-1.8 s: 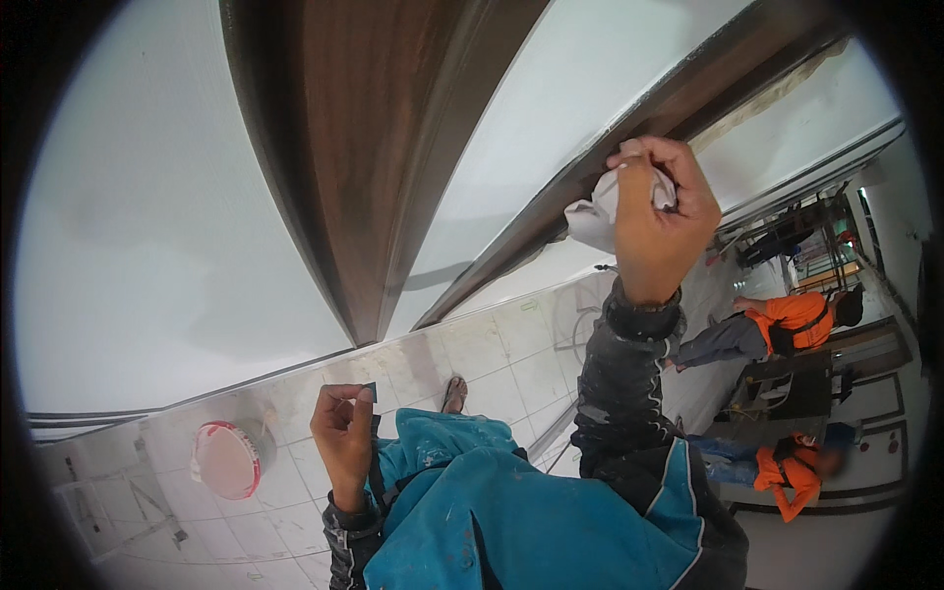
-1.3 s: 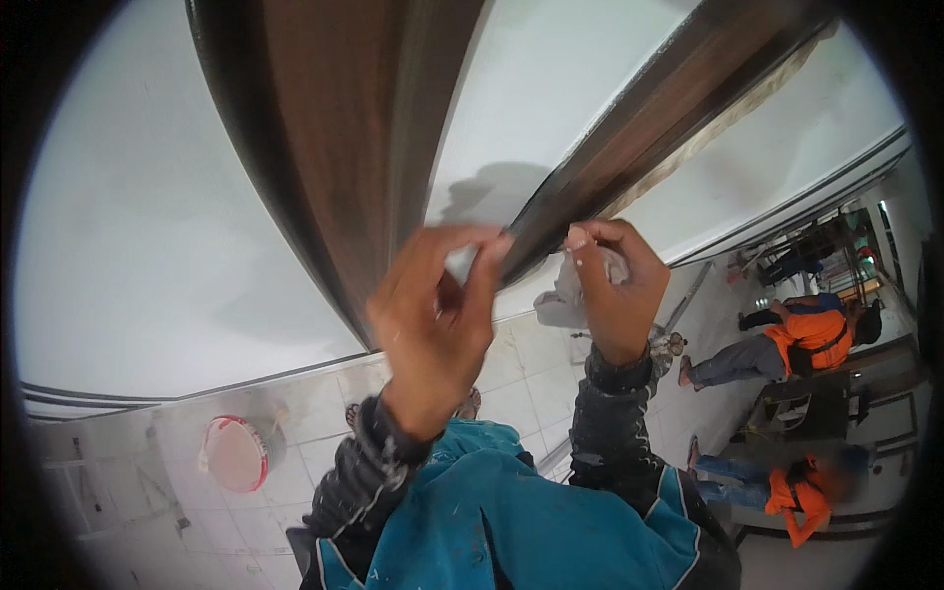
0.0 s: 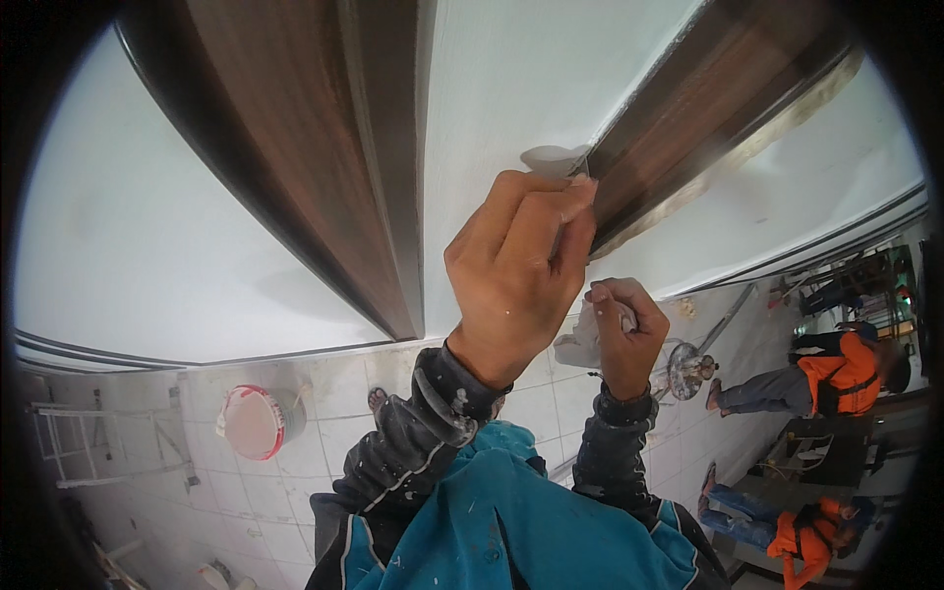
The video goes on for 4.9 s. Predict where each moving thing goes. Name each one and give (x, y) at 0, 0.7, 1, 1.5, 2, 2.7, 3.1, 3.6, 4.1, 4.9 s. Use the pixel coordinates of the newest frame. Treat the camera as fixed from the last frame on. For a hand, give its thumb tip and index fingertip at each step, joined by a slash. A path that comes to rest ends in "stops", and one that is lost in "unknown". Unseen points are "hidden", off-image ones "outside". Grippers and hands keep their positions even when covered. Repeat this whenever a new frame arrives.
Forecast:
crumpled white rag: (590, 333) (584, 327) (582, 326) (579, 321) (579, 324) (577, 324) (580, 320) (578, 320) (578, 316) (574, 241)
small metal scraper blade: (581, 170) (579, 177) (581, 174) (576, 176) (576, 172) (566, 173) (579, 171) (559, 166) (557, 179) (350, 372)
left hand: (574, 208)/(581, 196) (570, 210)/(575, 202) (568, 217)/(572, 197) (562, 218)/(565, 201) (560, 204)/(560, 197) (545, 195)/(547, 185) (560, 192)/(561, 187) (535, 197)/(549, 187) (539, 189)/(538, 188) (352, 378)/(347, 377)
right hand: (599, 290)/(597, 291) (590, 282)/(591, 283) (587, 281)/(588, 283) (588, 278)/(588, 279) (588, 281)/(586, 281) (585, 282)/(585, 281) (588, 272)/(592, 268) (586, 278)/(588, 275) (580, 278)/(579, 275) (580, 184)/(602, 190)

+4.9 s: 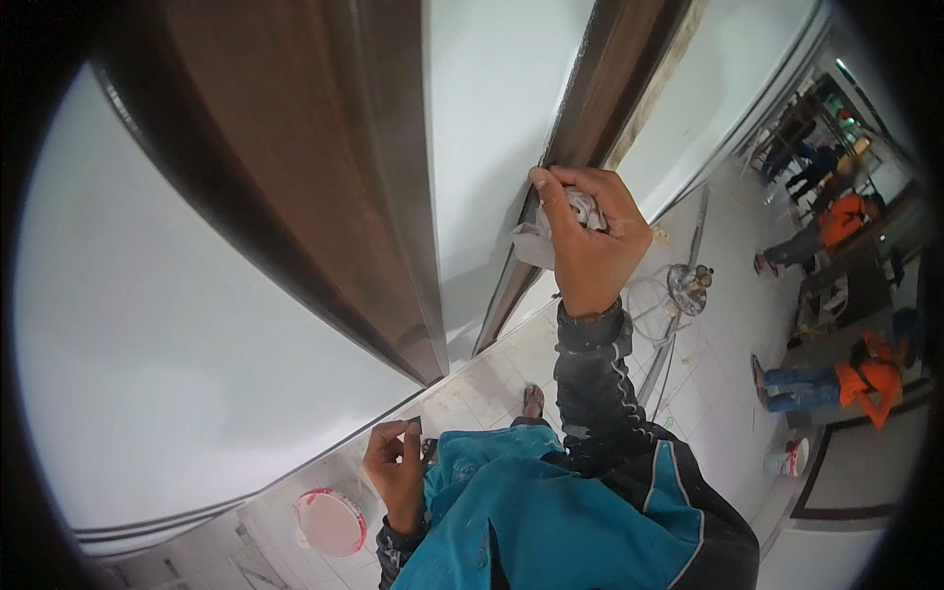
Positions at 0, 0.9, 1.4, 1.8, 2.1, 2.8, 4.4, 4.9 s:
crumpled white rag: (555, 226) (564, 229) (560, 210) (566, 210) (557, 227) (558, 215) (560, 224) (559, 262)
small metal scraper blade: (415, 423) (380, 438) (374, 429) (374, 424) (376, 421) (379, 413) (373, 432) (383, 429)
left hand: (419, 428)/(413, 429) (377, 440)/(373, 439) (372, 430)/(368, 432) (373, 425)/(370, 427) unknown
right hand: (540, 180)/(557, 178) (559, 189)/(573, 185) (551, 178)/(560, 184) (554, 182)/(564, 182) (559, 190)/(571, 183) (548, 186)/(559, 186) (572, 178)/(587, 177) (532, 254)/(538, 245)

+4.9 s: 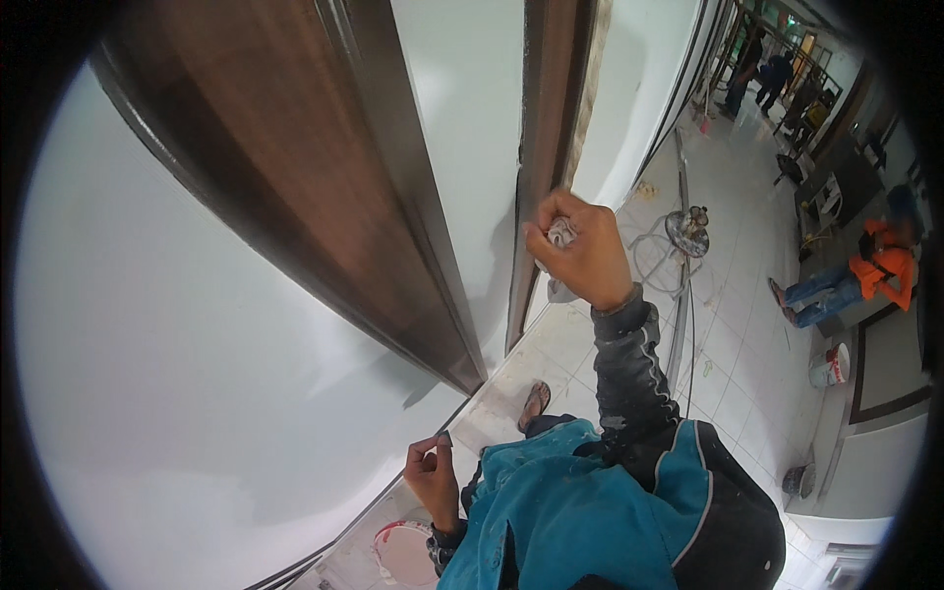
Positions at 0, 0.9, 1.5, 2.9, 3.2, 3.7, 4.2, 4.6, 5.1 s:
crumpled white rag: (561, 236) (543, 233) (550, 243) (554, 241) (538, 248) (547, 249) (537, 269) (553, 219) (540, 199)
small metal scraper blade: (444, 438) (451, 432) (456, 418) (461, 404) (463, 406) (469, 405) stops
left hand: (442, 438)/(441, 443) (450, 433)/(449, 437) (454, 418)/(452, 423) (461, 406)/(459, 407) (461, 408)/(460, 408) (469, 406)/(466, 408) (470, 404)/(468, 406) (471, 404)/(469, 407) (470, 413)/(468, 414)
right hand: (535, 235)/(538, 227) (524, 218)/(524, 187) (527, 227)/(523, 170) (528, 231)/(522, 181) (520, 234)/(513, 175) (524, 237)/(522, 180) (520, 258)/(514, 200) (532, 200)/(535, 185) (525, 191)/(523, 174)

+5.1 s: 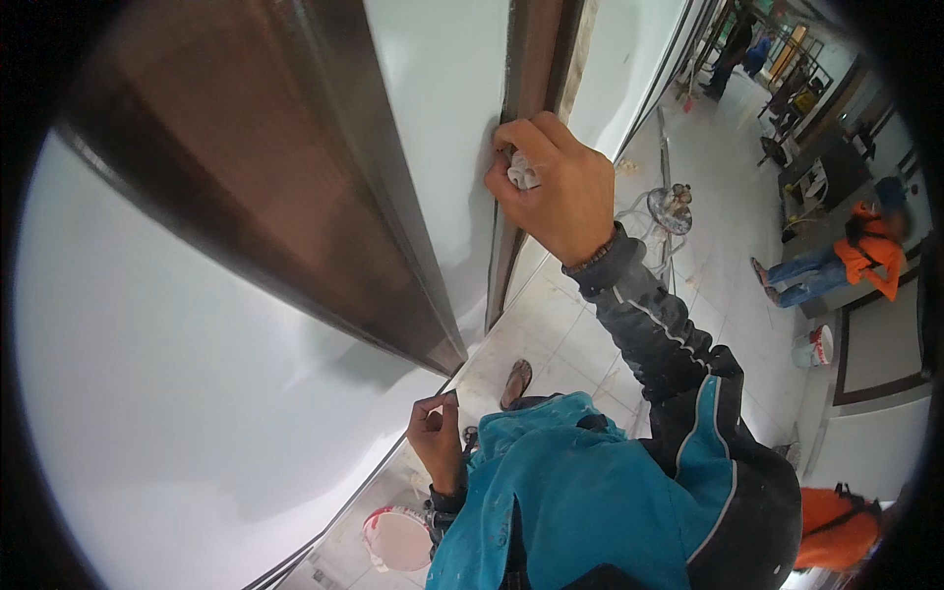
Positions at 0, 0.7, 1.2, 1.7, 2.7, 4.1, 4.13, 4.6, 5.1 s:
crumpled white rag: (522, 173) (545, 320) (538, 147) (537, 118) (589, 192) (592, 239) (591, 239) (578, 207) hidden
small metal scraper blade: (450, 397) (423, 426) (431, 430) (428, 433) (458, 384) (494, 106) (494, 107) (494, 116) (489, 118)
left hand: (449, 401)/(448, 401) (421, 426)/(422, 430) (430, 429)/(429, 433) (427, 434)/(426, 438) (458, 388)/(453, 389) (485, 133)/(484, 120) (484, 135)/(484, 120) (481, 149)/(488, 132) (480, 146)/(485, 133)
right hand: (505, 164)/(504, 145) (515, 256)/(521, 251) (509, 117)/(523, 117) (511, 101)/(531, 103) (565, 145)/(567, 146) (569, 220)/(563, 222) (567, 220)/(561, 223) (554, 216)/(552, 219) (536, 216)/(530, 216)

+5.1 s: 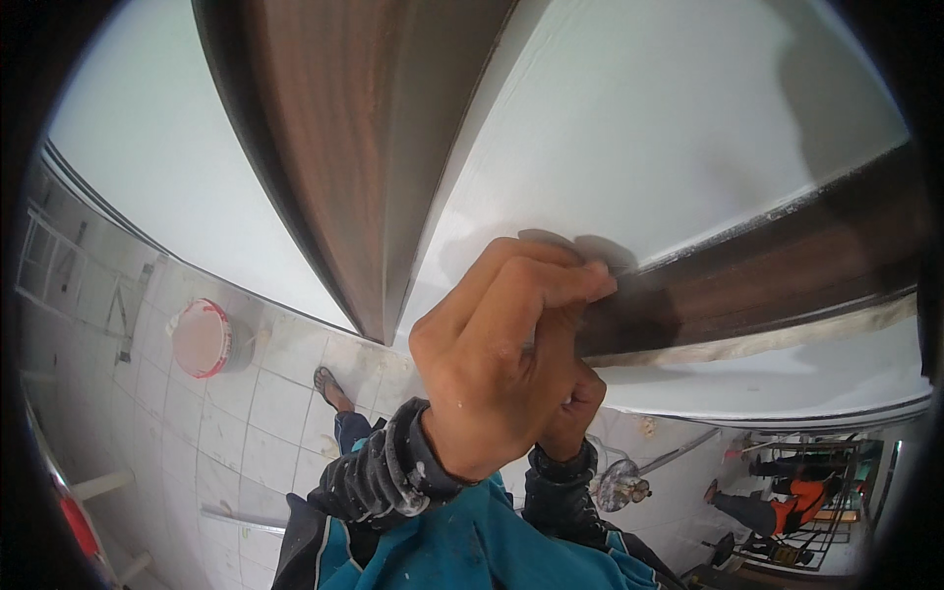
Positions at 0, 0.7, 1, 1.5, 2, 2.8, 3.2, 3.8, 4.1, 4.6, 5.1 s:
small metal scraper blade: (612, 273) (613, 285) (619, 275) (616, 283) (620, 278) (627, 282) (625, 281) (616, 281) (630, 282) (635, 277) (627, 272)
left hand: (570, 278)/(586, 277) (563, 295)/(589, 295) (573, 285)/(593, 280) (563, 288)/(588, 291) (567, 281)/(593, 282) (579, 283)/(604, 284) (567, 291)/(595, 285) (571, 293)/(598, 284) (580, 295)/(599, 289) (588, 282)/(608, 282) (579, 275)/(602, 273)
right hand: (533, 372)/(531, 365) (507, 355)/(513, 342) (511, 348)/(520, 338) (511, 346)/(517, 346) (516, 344)/(516, 337) (512, 346)/(515, 340) (512, 348)/(516, 343) (500, 351)/(503, 343) (510, 345)/(514, 341) (508, 342)/(511, 337) (508, 339)/(509, 333)

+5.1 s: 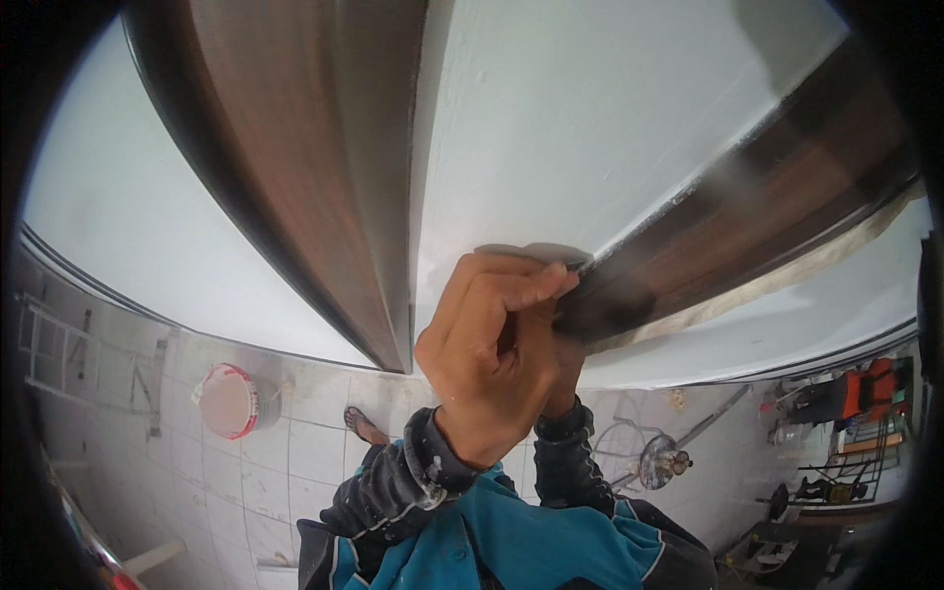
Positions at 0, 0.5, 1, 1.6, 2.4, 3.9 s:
small metal scraper blade: (577, 268) (569, 274) (574, 267) (571, 273) (573, 273) (589, 253)
left hand: (539, 280)/(552, 276) (533, 282)/(547, 283) (544, 280)/(555, 280) (536, 277)/(546, 281) (535, 282)/(548, 284) (554, 262)/(561, 262)

